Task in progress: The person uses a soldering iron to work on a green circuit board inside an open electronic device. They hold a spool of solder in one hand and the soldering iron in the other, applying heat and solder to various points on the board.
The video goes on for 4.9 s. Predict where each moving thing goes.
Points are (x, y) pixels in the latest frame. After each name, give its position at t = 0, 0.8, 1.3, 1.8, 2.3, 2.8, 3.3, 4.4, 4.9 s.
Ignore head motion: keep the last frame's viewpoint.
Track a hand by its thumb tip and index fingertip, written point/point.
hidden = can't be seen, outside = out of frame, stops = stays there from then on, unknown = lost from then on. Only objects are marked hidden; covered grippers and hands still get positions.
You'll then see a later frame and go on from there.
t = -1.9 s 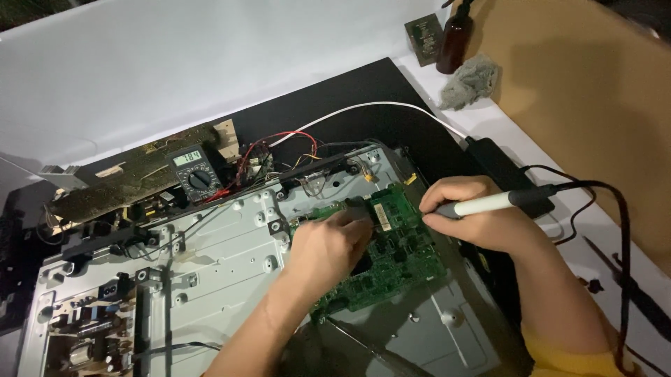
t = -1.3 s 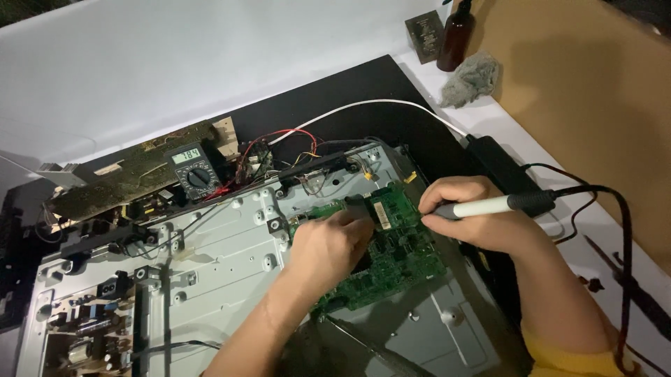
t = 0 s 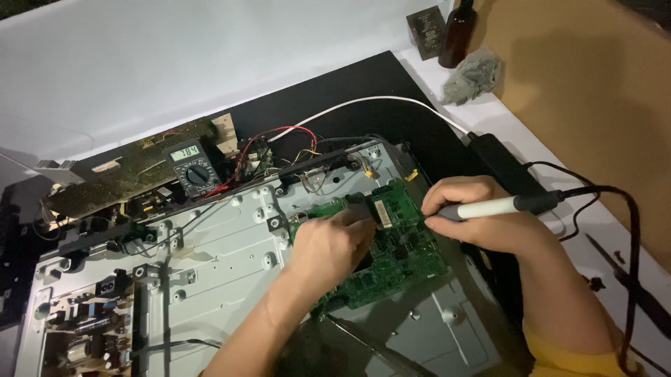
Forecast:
white and grey soldering iron: (481, 209) (479, 210) (521, 195) (513, 197) (504, 203) (522, 212) (504, 204) (520, 197) hidden
left hand: (367, 231)/(371, 228) (365, 234)/(370, 231) (354, 223)/(364, 217) (354, 215)/(371, 209) (361, 224)/(376, 222) (376, 261)/(385, 252) (388, 258)/(395, 246) (392, 254)/(391, 253) (406, 237)/(409, 228)
right hand: (430, 218)/(426, 220) (429, 219)/(425, 220) (455, 211)/(465, 205) (459, 220)/(458, 211) (452, 226)/(458, 220) (463, 236)/(467, 226) (451, 228)/(456, 222) (466, 219)/(463, 210) unknown

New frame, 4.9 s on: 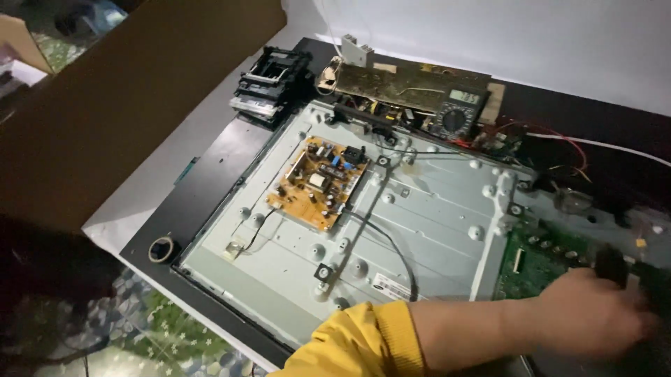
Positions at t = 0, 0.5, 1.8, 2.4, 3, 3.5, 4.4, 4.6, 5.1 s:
left hand: (639, 333)/(646, 327) (641, 339)/(630, 337) (628, 305)/(645, 306) (623, 310)/(640, 311) (634, 319)/(646, 321) (630, 318)/(640, 319) (626, 320)/(625, 318) (623, 317)/(627, 319) (623, 317)/(622, 318)

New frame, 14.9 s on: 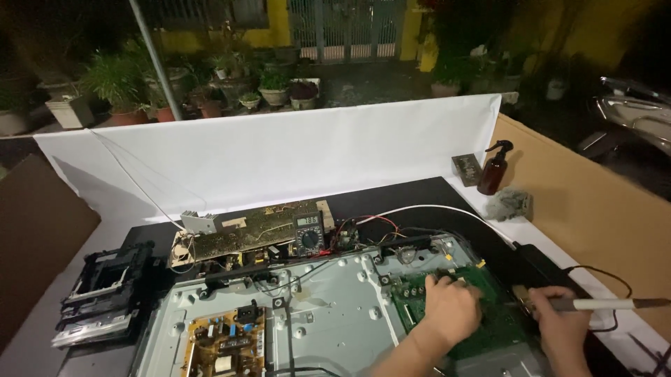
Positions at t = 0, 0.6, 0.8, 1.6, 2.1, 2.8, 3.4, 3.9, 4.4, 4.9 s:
white and grey soldering iron: (588, 304) (586, 304) (586, 305) (583, 304) (593, 309) (602, 318) (597, 320) (588, 318) (586, 329) (568, 330)
left hand: (470, 305)/(469, 310) (471, 305)/(470, 310) (471, 305)/(470, 309) (473, 308)/(471, 307) (469, 308)/(468, 310) (459, 306)/(468, 304) (456, 309)/(455, 311) (467, 308)/(476, 305) (479, 295)/(490, 289) (487, 302)/(496, 292)
right hand: (534, 289)/(541, 297) (532, 289)/(540, 297) (532, 290)/(540, 298) (531, 291)/(536, 299) (541, 291)/(548, 301) (548, 295)/(554, 304) (541, 303)/(549, 305) (535, 303)/(542, 305) (551, 302)/(548, 298) (527, 303)/(527, 302)

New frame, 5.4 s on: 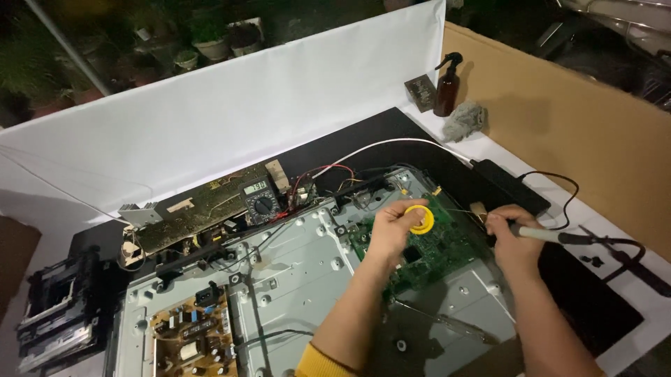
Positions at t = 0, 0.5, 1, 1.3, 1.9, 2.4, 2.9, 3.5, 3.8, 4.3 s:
white and grey soldering iron: (530, 232) (560, 233) (546, 229) (536, 227) stops
left hand: (422, 210)/(425, 201) (420, 220)/(427, 217) (422, 226)/(429, 224) (422, 229)/(430, 226) (425, 230)/(431, 226) (425, 231)/(431, 227) stops
right hand: (493, 210)/(493, 218) (530, 208)/(509, 225) (503, 209)/(499, 223) (492, 210)/(490, 221) stops

